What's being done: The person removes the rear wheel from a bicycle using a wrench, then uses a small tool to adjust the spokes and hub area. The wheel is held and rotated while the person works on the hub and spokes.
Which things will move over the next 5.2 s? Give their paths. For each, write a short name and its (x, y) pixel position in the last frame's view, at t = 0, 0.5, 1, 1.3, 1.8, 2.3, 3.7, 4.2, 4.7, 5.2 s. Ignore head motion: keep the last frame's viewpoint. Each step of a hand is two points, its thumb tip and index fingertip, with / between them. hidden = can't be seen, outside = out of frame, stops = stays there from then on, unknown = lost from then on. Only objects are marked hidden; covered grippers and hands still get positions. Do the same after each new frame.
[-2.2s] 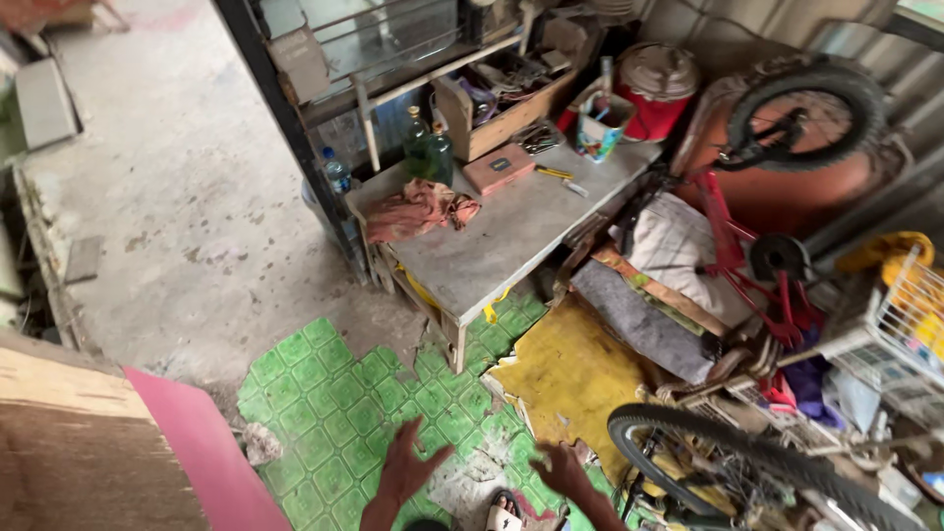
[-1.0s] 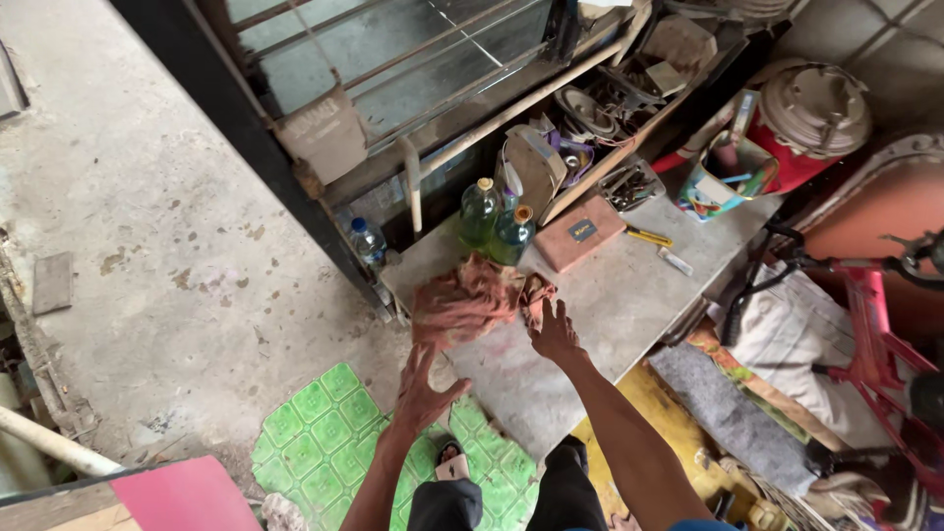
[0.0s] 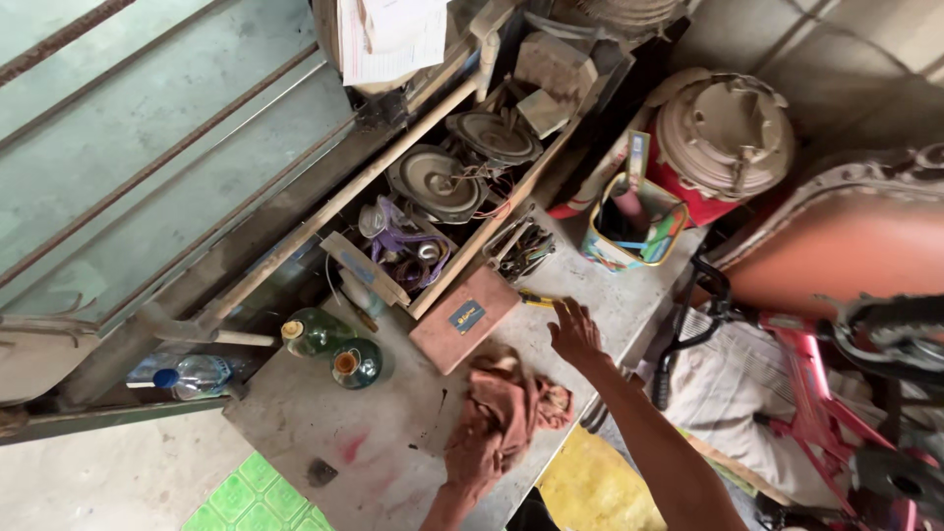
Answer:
reddish cloth rag: (504, 413) (508, 416) (508, 416) (508, 416) (508, 416) (508, 416) (542, 353) (527, 371) stops
yellow utility knife: (538, 301) (536, 296) (569, 261) stops
flat pink case: (465, 319) (465, 319) (472, 310) (473, 309) (504, 268) (527, 234) stops
clear tray of metal tools: (521, 246) (521, 246) (529, 245) (555, 267) (568, 282) (562, 263) stops
green glass bottle with cream cap: (313, 333) (313, 333) (313, 333) (313, 333) (313, 333) (313, 333) (313, 333) (313, 333) (313, 333) (338, 312)
green glass bottle with orange neck: (356, 363) (356, 363) (356, 363) (356, 363) (356, 363) (356, 363) (356, 363) (356, 363) (369, 342) (380, 341)
left hand: (501, 445)/(496, 432) (457, 365)/(422, 359) (456, 352)/(432, 353) (455, 353)/(439, 358) (495, 313)/(482, 321) (512, 294)/(501, 279) (561, 367)/(540, 327) (418, 408)/(398, 392) (347, 333)/(291, 295) (355, 332)/(319, 288)
right hand: (549, 325)/(553, 299) (543, 277)/(547, 276) (539, 264)/(534, 269) (574, 286)/(570, 289) (589, 307)/(585, 309) (585, 297)/(590, 293) (585, 278)/(595, 277) (583, 306)/(576, 288) (364, 382)/(373, 306) (374, 372)/(380, 311)

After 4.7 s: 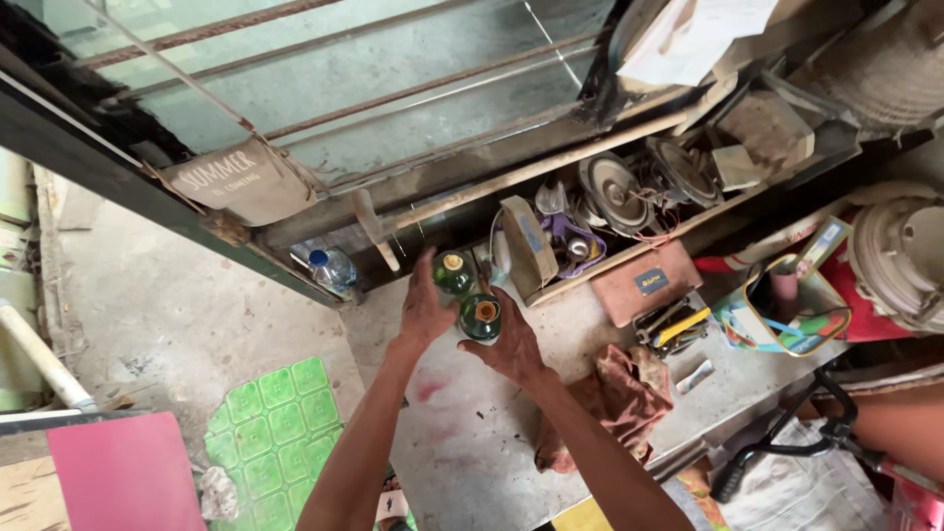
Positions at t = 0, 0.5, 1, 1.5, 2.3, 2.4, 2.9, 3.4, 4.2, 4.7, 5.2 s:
green glass bottle with cream cap: (453, 273) (461, 278) (418, 331) (375, 505) outside outside outside outside outside outside outside
green glass bottle with orange neck: (481, 316) (486, 320) (489, 329) (462, 421) outside outside outside outside outside outside outside
brown and green wooden door: (74, 484) (74, 484) (74, 484) (74, 484) (74, 484) (74, 484) (74, 484) (74, 484) outside outside outside
left hand: (459, 299)/(431, 246) (465, 302)/(453, 250) (437, 347)/(406, 308) (407, 504)/(354, 472) outside outside outside outside outside outside outside
right hand: (461, 349)/(495, 286) (469, 344)/(496, 293) (474, 355)/(496, 304) (461, 436)/(467, 381) outside outside outside outside outside outside outside

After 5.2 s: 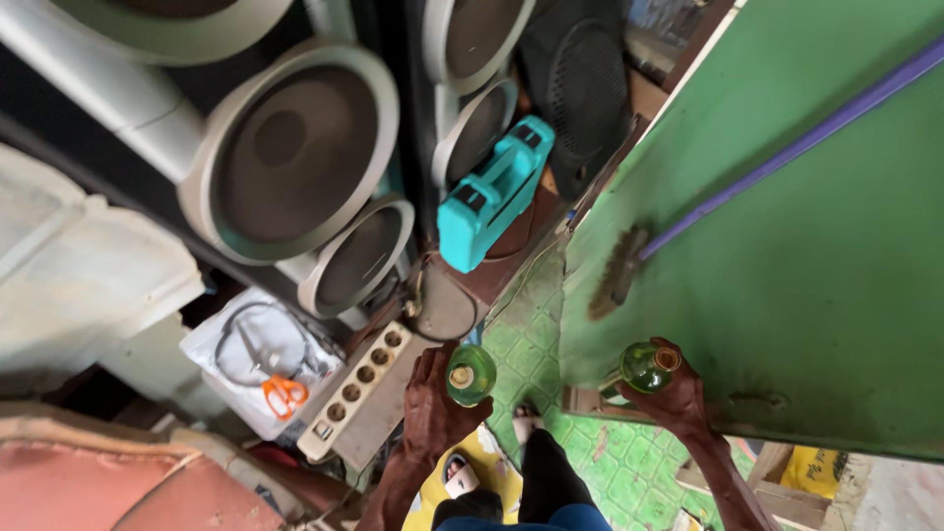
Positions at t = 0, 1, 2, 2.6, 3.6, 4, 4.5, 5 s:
green glass bottle with cream cap: (470, 375) outside outside outside outside outside outside hidden
green glass bottle with orange neck: (645, 367) outside outside outside outside outside outside hidden
brown and green wooden door: (782, 236) (820, 13) (820, 13) (820, 13) (820, 13) (870, 229) outside (656, 149)
left hand: (483, 397)/(456, 341) outside outside outside (742, 211)/(728, 160) (858, 414)/(829, 309) (932, 495)/(924, 383) (651, 321)/(559, 291)
right hand: (641, 372)/(649, 342) outside outside outside (571, 287)/(579, 274) (715, 407)/(733, 395) (649, 416)/(656, 382) (644, 466)/(633, 436)

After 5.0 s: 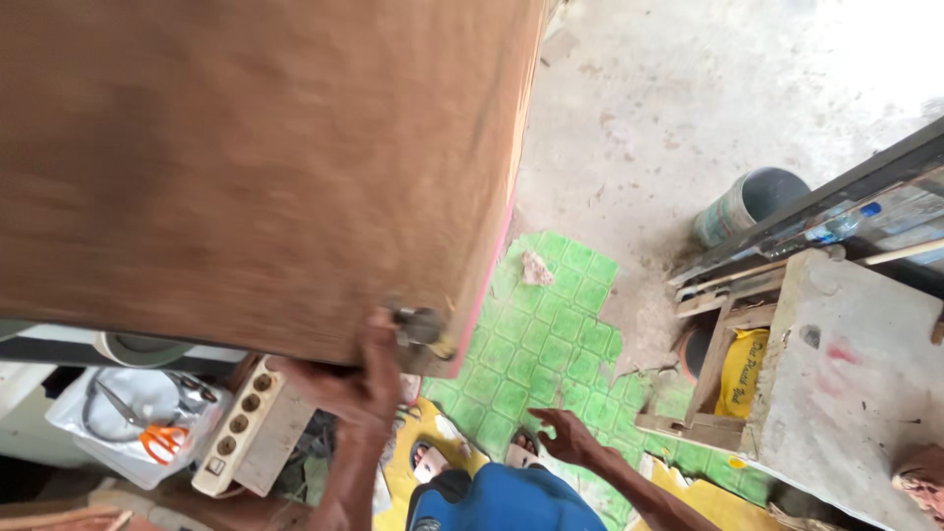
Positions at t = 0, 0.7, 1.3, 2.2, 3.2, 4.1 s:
brown and green wooden door: (265, 177) (289, 171) (249, 180) (248, 185) (404, 323) hidden
left hand: (377, 322)/(272, 315) (245, 288)/(155, 325) (403, 309)/(403, 290) (416, 275)/(407, 267) (308, 525)/outside outside
right hand: (536, 431)/(525, 405) (551, 243)/(546, 221) (528, 208)/(519, 183) (528, 261)/(518, 241) (385, 492)/(364, 492) outside

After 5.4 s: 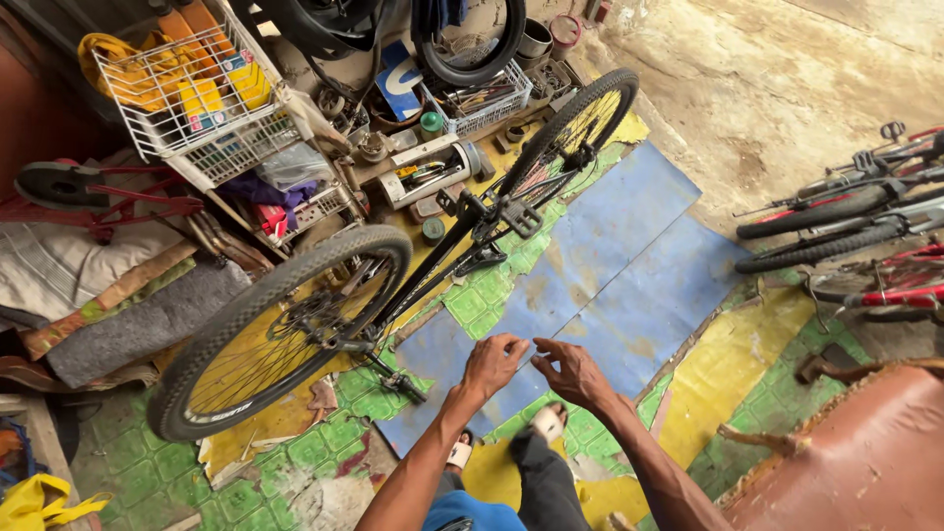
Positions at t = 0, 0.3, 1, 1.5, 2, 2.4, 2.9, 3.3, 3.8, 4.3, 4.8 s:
left hand: (526, 343)/(519, 346) (544, 296)/(534, 298) (539, 270)/(525, 264) (464, 221)/(454, 214) (457, 195)/(442, 188) (454, 176)/(441, 180) (454, 206)/(442, 213) (447, 229)/(433, 239) (448, 243)/(431, 253) (452, 247)/(437, 258) (447, 260)/(424, 270)
right hand: (536, 358)/(536, 340) (568, 313)/(563, 297) (551, 279)/(540, 269) (471, 243)/(462, 238) (460, 207)/(447, 202) (459, 181)/(451, 180) (464, 219)/(455, 213) (448, 230)/(440, 227) (439, 233)/(432, 231) (478, 201)/(472, 200) (451, 216)/(440, 207)

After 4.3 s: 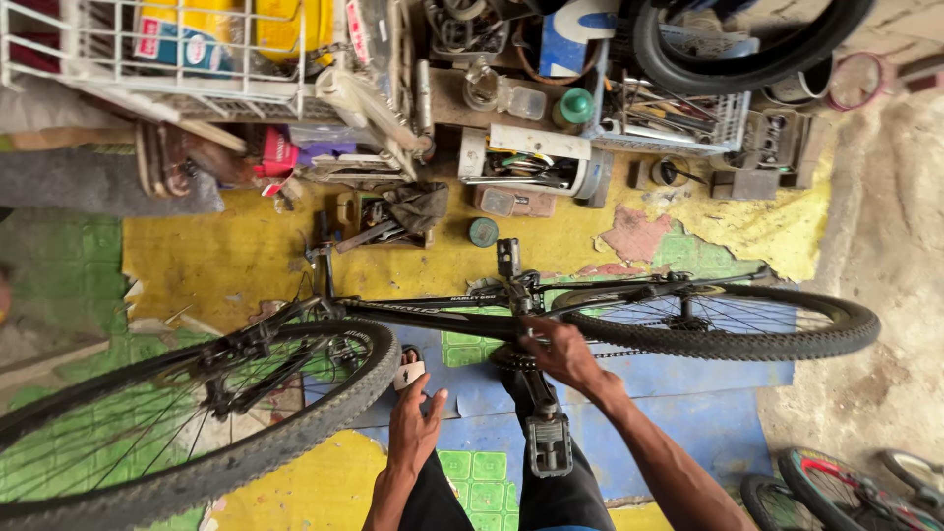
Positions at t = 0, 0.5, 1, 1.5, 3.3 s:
dirty brown rag: (417, 207) (417, 207) (417, 207) (417, 207) (423, 183)
left hand: (447, 387)/(427, 369) (426, 407)/(397, 385) (412, 420)/(386, 398) outside unknown
right hand: (526, 340)/(524, 321) (477, 342)/(473, 319) (464, 338)/(446, 325) (432, 296)/(434, 278) (409, 197)/(419, 177)

